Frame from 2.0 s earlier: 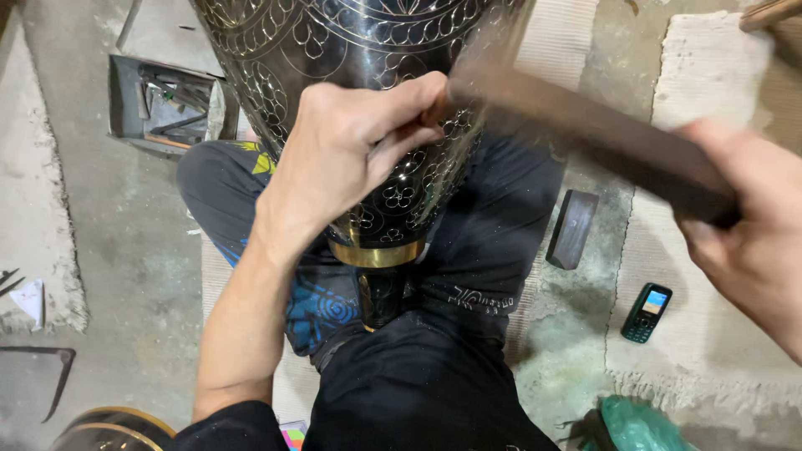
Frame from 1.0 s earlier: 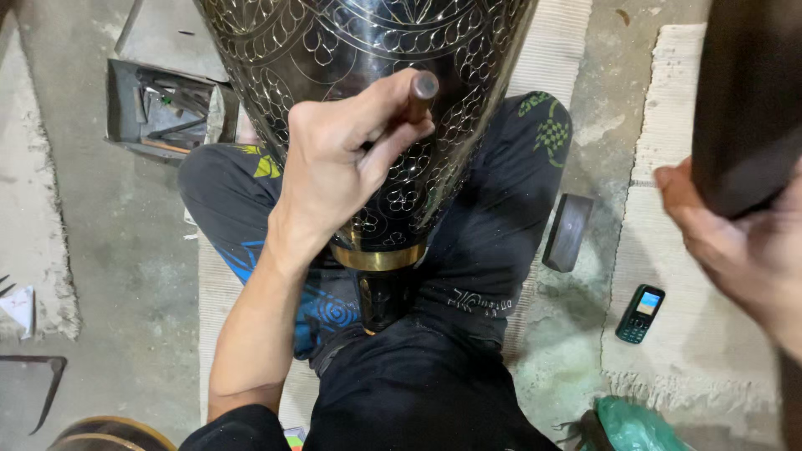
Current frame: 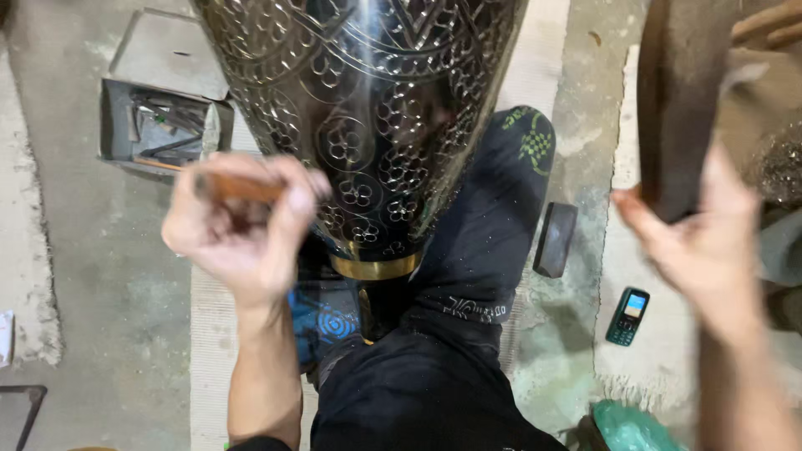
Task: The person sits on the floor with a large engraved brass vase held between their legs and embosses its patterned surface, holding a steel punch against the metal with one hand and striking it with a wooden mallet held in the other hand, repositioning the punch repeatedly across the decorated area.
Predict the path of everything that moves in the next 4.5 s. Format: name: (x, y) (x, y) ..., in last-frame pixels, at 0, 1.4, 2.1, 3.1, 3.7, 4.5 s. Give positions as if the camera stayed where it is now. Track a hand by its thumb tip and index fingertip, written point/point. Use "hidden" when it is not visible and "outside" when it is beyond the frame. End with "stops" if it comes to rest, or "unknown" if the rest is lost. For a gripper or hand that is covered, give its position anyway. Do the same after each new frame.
steel punch with orange-brown shaft: (244, 188) (362, 251) (497, 75) (504, 83) (444, 71) (394, 101)
flat dark wooden mallet: (683, 106) (506, 204) (536, 170) (592, 145) (598, 79) (574, 58)
left hand: (305, 181)/(291, 184) (370, 276)/(362, 265) (485, 100)/(521, 47) (488, 104)/(529, 64) (443, 86)/(451, 34) (418, 99)/(391, 83)
right hand: (622, 195)/(658, 142) (468, 224)/(478, 205) (516, 202)/(551, 151) (592, 193)/(633, 145) (700, 136)/(677, 61) (684, 98)/(644, 15)

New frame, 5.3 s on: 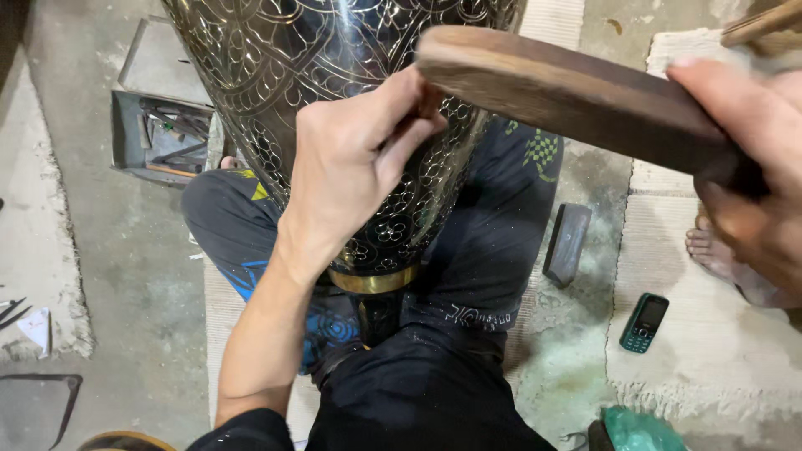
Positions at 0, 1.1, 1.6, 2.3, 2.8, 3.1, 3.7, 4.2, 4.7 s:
steel punch with orange-brown shaft: (430, 100) (491, 101) (452, 80) (385, 101) (453, 74) (469, 89) (476, 77) (478, 91) (430, 72)
flat dark wooden mallet: (601, 106) (638, 157) (628, 82) (647, 36) (578, 105) (643, 151) (552, 185) (669, 116) (610, 73)
left hand: (428, 111)/(428, 58) (460, 122)/(503, 82) (439, 105)/(461, 51) (403, 113)/(375, 78) (439, 114)/(457, 50) (454, 121)/(495, 62) (458, 115)/(508, 60) (449, 123)/(496, 73) (426, 92)/(440, 36)
right hand: (710, 159)/(695, 75) (584, 198)/(635, 164) (672, 133)/(696, 51) (692, 105)/(655, 22) (616, 163)/(615, 91) (610, 182)/(669, 138) (539, 229)/(568, 181) (594, 183)/(648, 129) (664, 136)/(679, 47)

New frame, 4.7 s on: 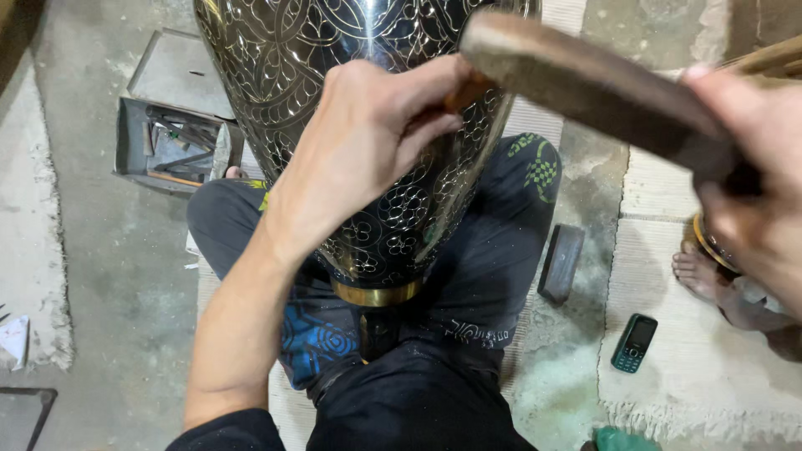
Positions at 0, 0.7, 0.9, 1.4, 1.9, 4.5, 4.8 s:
steel punch with orange-brown shaft: (466, 94) (402, 97) (412, 94) (481, 102) (491, 131) hidden hidden
flat dark wooden mallet: (620, 103) (592, 74) (609, 80) (711, 121) (580, 209) (505, 267) (535, 284)
left hand: (459, 112)/(479, 63) (414, 117)/(402, 75) (423, 115)/(407, 60) (465, 139)/(494, 87) (476, 147)/(512, 108) outside outside
right hand: (669, 162)/(684, 83) (705, 131)/(659, 39) (683, 145)/(670, 52) (656, 210)/(698, 140) (581, 257)/(612, 209) (471, 271)/(499, 238) (491, 289)/(512, 279)

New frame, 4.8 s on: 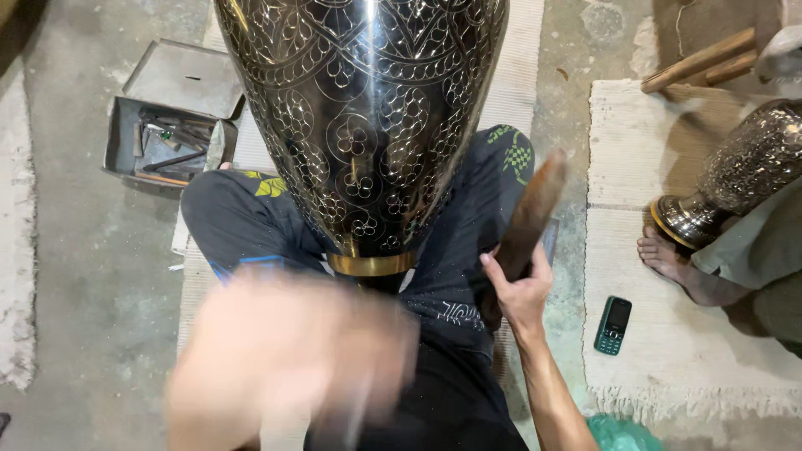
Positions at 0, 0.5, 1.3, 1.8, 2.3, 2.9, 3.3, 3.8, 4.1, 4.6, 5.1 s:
steel punch with orange-brown shaft: hidden (446, 171) (419, 166) (385, 183) (380, 182) (394, 168) (396, 180) hidden hidden hidden hidden
flat dark wooden mallet: (521, 238) (490, 234) (546, 194) (515, 171) (512, 155) (545, 195) (545, 167) (474, 169) (439, 188) (464, 183) (500, 185)
left hand: (390, 356)/(400, 327) (434, 188)/(461, 158) (415, 187)/(429, 155) (394, 185)/(390, 153) (391, 186)/(381, 169) (398, 187)/(411, 151) (394, 192)/(400, 157) (383, 195)/(366, 177) (370, 205)/(348, 188) (373, 203)/(355, 189) (397, 200)/(388, 177)
right hand: (482, 247)/(500, 237) (490, 259)/(504, 221) (578, 215)/(589, 178) (594, 193)/(557, 133) (587, 197)/(556, 143) (574, 228)/(565, 180) (573, 199)/(565, 153) (578, 184)/(521, 120) (576, 190)/(492, 129) (586, 206)/(505, 126) (590, 205)/(547, 141)

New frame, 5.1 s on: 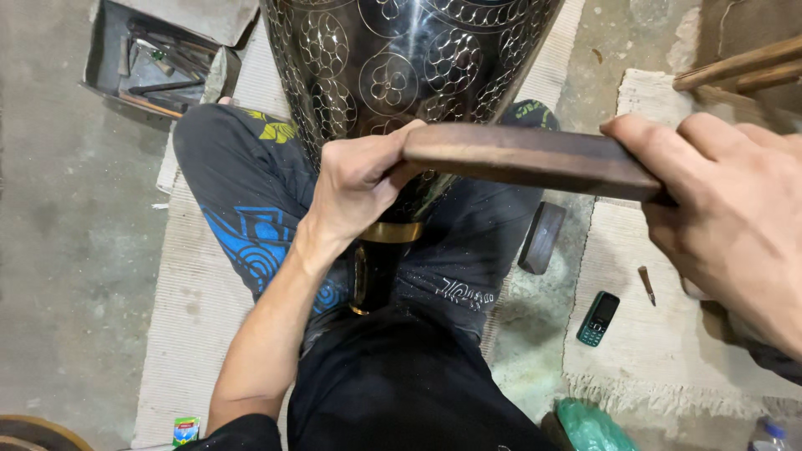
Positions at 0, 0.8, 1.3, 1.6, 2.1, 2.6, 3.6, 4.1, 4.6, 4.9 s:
steel punch with orange-brown shaft: hidden (465, 170) (402, 139) (413, 148) hidden hidden hidden hidden (449, 175) (466, 193)
flat dark wooden mallet: (551, 160) (543, 221) (532, 191) (590, 142) (521, 145) (454, 177) (497, 146) (566, 175) (548, 215) (572, 264)
left hand: (429, 163)/(425, 134) (457, 178)/(489, 162) (414, 151)/(412, 128) (409, 163)/(416, 136) (409, 162)/(398, 151) (383, 176)/(368, 158) (398, 171)/(396, 155) (424, 178)/(428, 147) (448, 185)/(474, 165) (446, 198)/(483, 187)
right hand: (648, 196)/(622, 116) (562, 254)/(567, 215) (565, 229)/(562, 182) (604, 189)/(615, 127) (624, 164)/(588, 97) (567, 149)/(508, 101) (623, 183)/(575, 107) (637, 205)/(601, 155) (569, 241)/(576, 210) (526, 265)/(540, 261)

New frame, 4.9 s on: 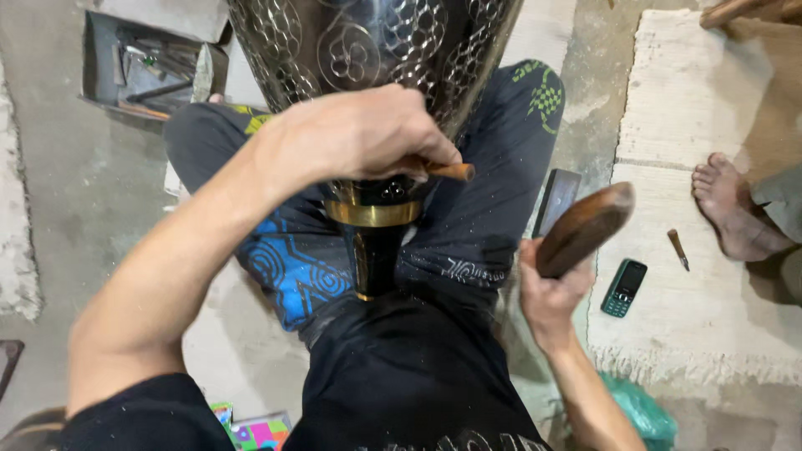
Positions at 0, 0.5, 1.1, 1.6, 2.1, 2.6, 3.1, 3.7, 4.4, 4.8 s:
steel punch with orange-brown shaft: (446, 170) (465, 159) (471, 180) (457, 164) (371, 159) (396, 152) (421, 145) (461, 172) (478, 158) (484, 167)
flat dark wooden mallet: (576, 236) (508, 217) (547, 244) (517, 220) (530, 181) (508, 169) (566, 166) (564, 229) (504, 219) (545, 234)
left hand: (426, 177)/(464, 162) (443, 177)/(472, 155) (448, 182)/(482, 174) (434, 164)/(473, 156) (398, 153)/(379, 136) (382, 164)/(378, 163) (411, 156)/(423, 130) (436, 171)/(473, 165) (454, 170)/(492, 154) (465, 174)/(501, 163)
right hand: (528, 240)/(541, 235) (492, 250)/(517, 214) (512, 240)/(540, 230) (526, 241)/(543, 217) (560, 199)/(551, 161) (609, 185)/(579, 125) (607, 180)/(603, 139) (531, 237)/(554, 204) (510, 238)/(524, 191) (523, 236)/(548, 206)

